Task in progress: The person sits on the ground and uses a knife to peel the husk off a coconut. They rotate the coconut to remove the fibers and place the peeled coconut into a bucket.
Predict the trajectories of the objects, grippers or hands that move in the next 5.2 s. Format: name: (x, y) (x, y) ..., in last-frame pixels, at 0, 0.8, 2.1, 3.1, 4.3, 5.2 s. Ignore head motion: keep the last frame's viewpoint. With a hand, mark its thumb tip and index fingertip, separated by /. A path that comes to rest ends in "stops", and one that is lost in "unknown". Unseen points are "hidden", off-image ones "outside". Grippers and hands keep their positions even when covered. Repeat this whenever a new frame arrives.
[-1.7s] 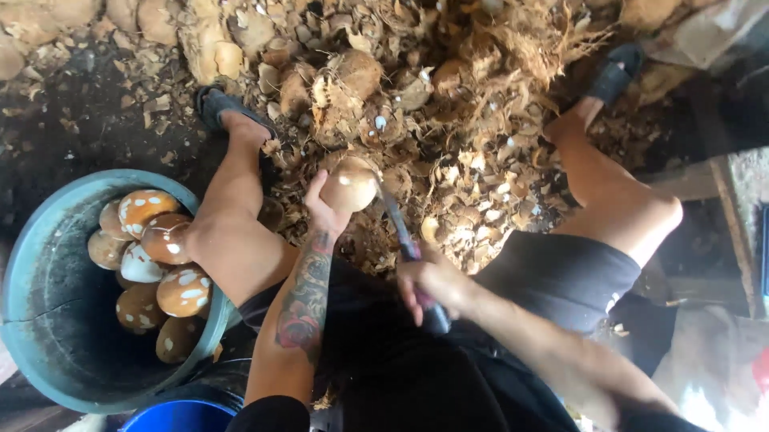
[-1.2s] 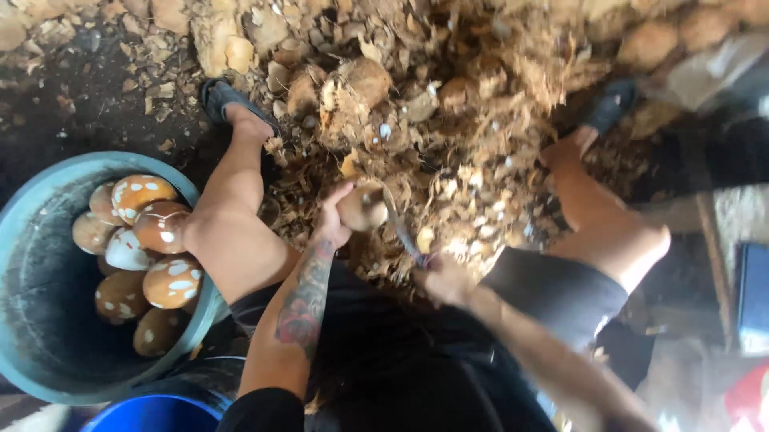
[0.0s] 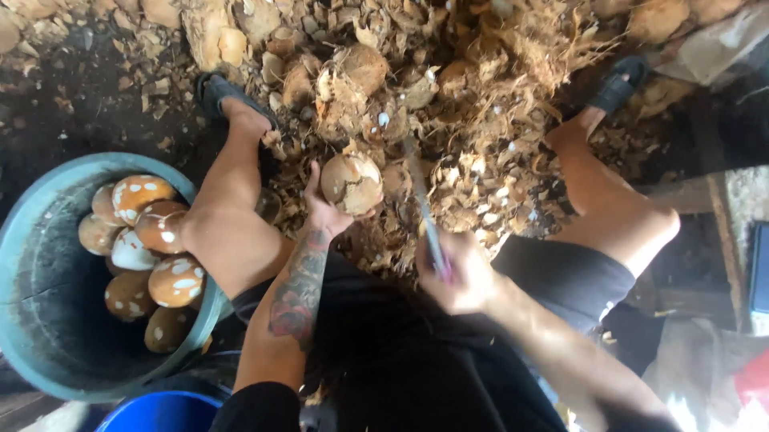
curved knife with pink-banded handle: (428, 222) (417, 218) (565, 277) (421, 195) (425, 203) (419, 235)
brown coconut with white spots: (352, 184) (352, 185) (356, 191) (354, 190) (355, 194) (356, 205)
left hand: (316, 163)/(357, 164) (321, 166)/(349, 160) (347, 180)/(345, 172) (319, 171)/(348, 162) (329, 173)/(352, 174) (345, 180)/(349, 180)
right hand: (419, 259)/(421, 250) (395, 266)/(409, 273) (419, 263)/(429, 262) (424, 244)/(421, 240) (416, 242)/(421, 255) (415, 261)/(414, 260)

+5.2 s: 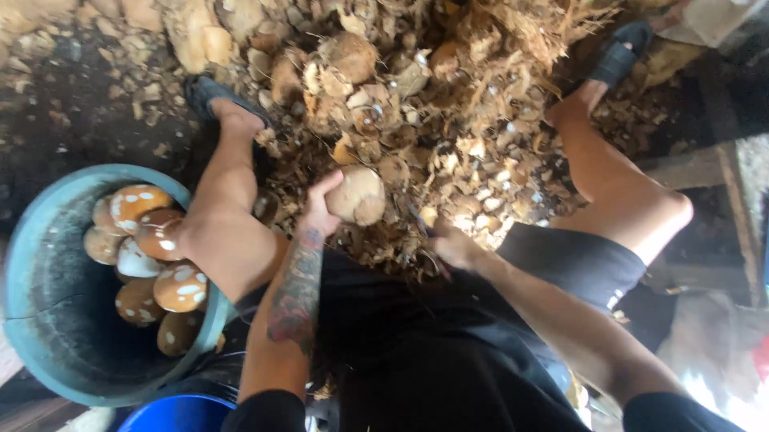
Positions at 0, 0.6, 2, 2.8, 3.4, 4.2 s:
curved knife with pink-banded handle: (421, 223) (431, 235) (387, 223) (563, 262) (466, 228) (381, 213)
brown coconut with white spots: (356, 196) (350, 178) (350, 188) (343, 198) (362, 206) (345, 180)
left hand: (342, 171)/(347, 170) (313, 161)/(340, 155) (322, 160)/(351, 159) (327, 179)/(339, 177) (347, 180)/(354, 181) (347, 185)/(323, 163)
right hand: (417, 250)/(417, 248) (415, 246)/(422, 259) (413, 269)/(415, 269) (418, 261)/(419, 257) (418, 270)/(422, 270) (404, 244)/(398, 239)

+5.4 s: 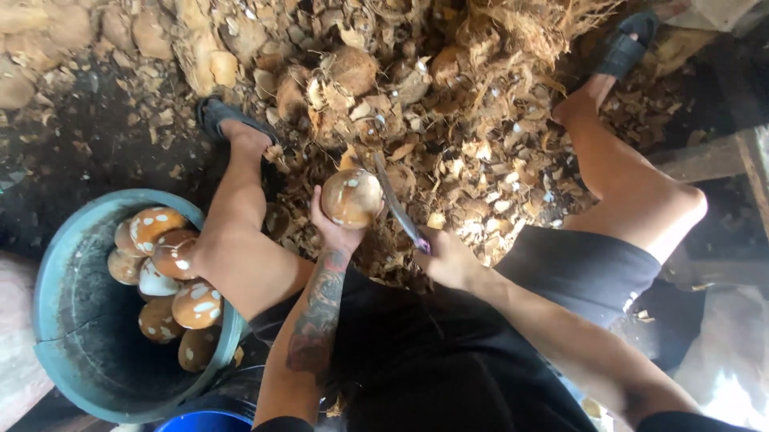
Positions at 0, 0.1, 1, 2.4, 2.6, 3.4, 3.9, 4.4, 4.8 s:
curved knife with pink-banded handle: (401, 214) (397, 213) (255, 318) outside outside (292, 424) (287, 424) (278, 429) outside
brown coconut with white spots: (352, 198) (349, 190) (125, 356) outside outside outside outside outside outside
left hand: (318, 179)/(344, 173) (315, 177)/(342, 172) (53, 417)/(99, 335) outside outside outside outside outside outside
right hand: (411, 259)/(418, 262) (411, 260)/(418, 264) (321, 369)/(330, 370) (322, 418)/(333, 408) (317, 416)/(324, 415) (331, 401)/(329, 400) (330, 398)/(332, 396) (324, 402)/(329, 401) (327, 407)/(330, 405)

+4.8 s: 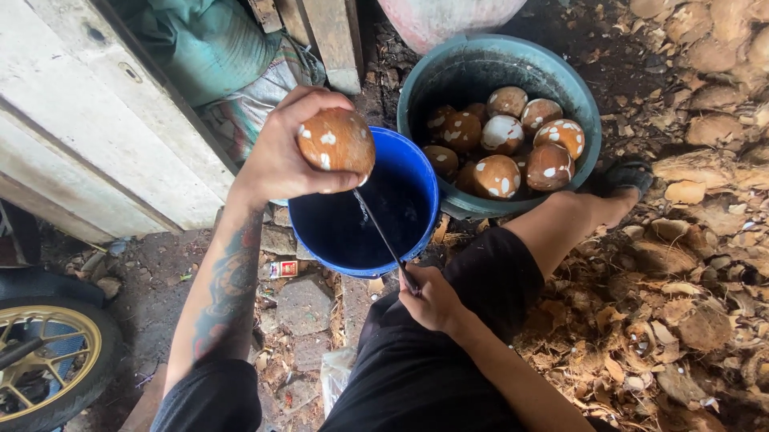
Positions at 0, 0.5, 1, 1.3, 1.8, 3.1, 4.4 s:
curved knife with pink-banded handle: (384, 240) (574, 261) (623, 375) (589, 385) (620, 395) (667, 410) (659, 393)
brown coconut with white spots: (335, 146) (466, 130) (609, 311) (574, 322) (587, 332) (590, 344) (587, 340)
left hand: (359, 178)/(351, 106) (440, 90)/(483, 100) (654, 294)/(635, 291) (615, 319)/(598, 312) (620, 320)/(600, 326) (628, 325)/(617, 332) (590, 342)/(612, 327)
right hand: (402, 290)/(407, 295) (505, 287)/(509, 294) (557, 394)/(578, 402) (548, 418)/(551, 406) (564, 411)/(566, 403) (580, 393)/(587, 399) (581, 374)/(572, 380)

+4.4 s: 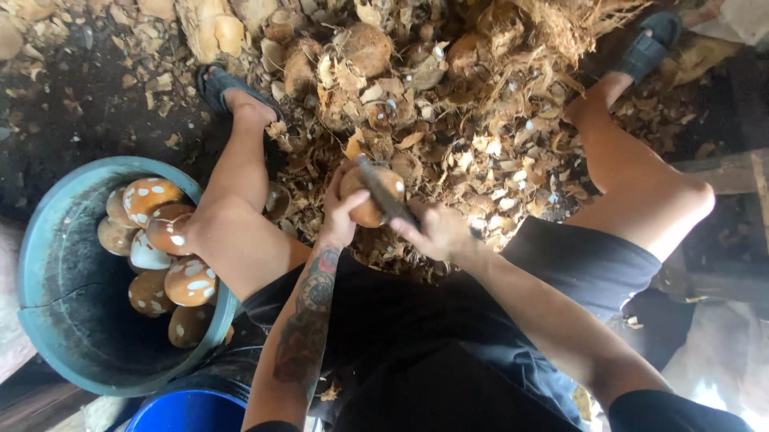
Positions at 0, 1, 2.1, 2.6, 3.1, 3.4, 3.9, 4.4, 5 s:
curved knife with pink-banded handle: (387, 200) (432, 173) (440, 227) (440, 227) (440, 227) (441, 194) (513, 133) outside outside
brown coconut with white spots: (371, 194) (365, 198) (132, 308) (153, 292) stops
left hand: (370, 198)/(358, 167) (355, 174)/(344, 174) (150, 297)/(118, 298) (152, 277)/(138, 273) (286, 139)/(282, 124) (345, 185)/(339, 181) (350, 121)/(347, 113) (422, 100)/(423, 73) (426, 66)/(405, 53)
right hand: (391, 231)/(405, 225) (433, 205)/(446, 185) (101, 305)/(121, 292) (150, 252)/(136, 244) (450, 176)/(455, 170) (456, 240)/(459, 212) (496, 149)/(504, 154) (606, 88)/(613, 89) (573, 90)/(578, 88)

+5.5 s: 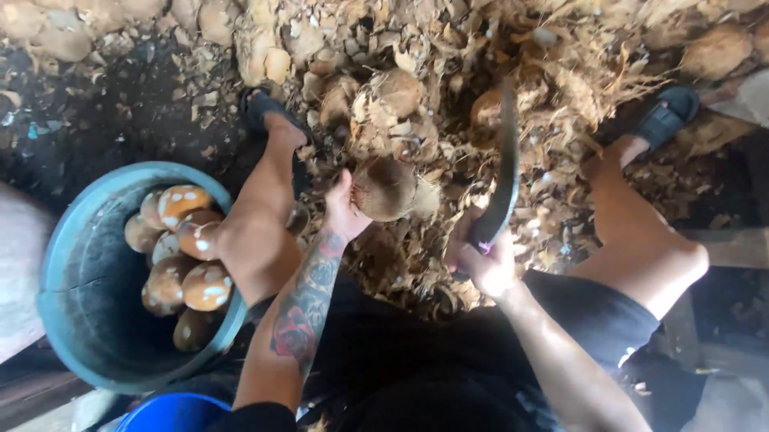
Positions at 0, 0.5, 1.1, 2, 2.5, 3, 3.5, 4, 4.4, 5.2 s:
curved knife with pink-banded handle: (501, 198) (406, 240) (468, 199) (597, 194) (478, 197) (465, 223) (401, 279) (412, 270) (394, 268) (432, 269)
fibrous unshelled coconut: (387, 188) (361, 202) (394, 248) (361, 207) (354, 211) (359, 207) (366, 213) (370, 212) (371, 215) (350, 215)
left hand: (356, 163)/(377, 161) (349, 193)/(343, 176) (405, 263)/(401, 207) (335, 213)/(355, 183) (324, 186)/(349, 181) (338, 186)/(354, 184) (353, 184)/(358, 191) (353, 186)/(360, 191) (358, 184)/(360, 193) (327, 187)/(349, 180)
right hand: (452, 244)/(458, 248) (414, 272)/(413, 278) (418, 237)/(430, 226) (548, 168)/(560, 172) (460, 229)/(485, 203) (434, 277)/(434, 268) (412, 318)/(419, 313) (414, 300)/(415, 294) (424, 306)/(417, 281) (434, 288)/(436, 301)

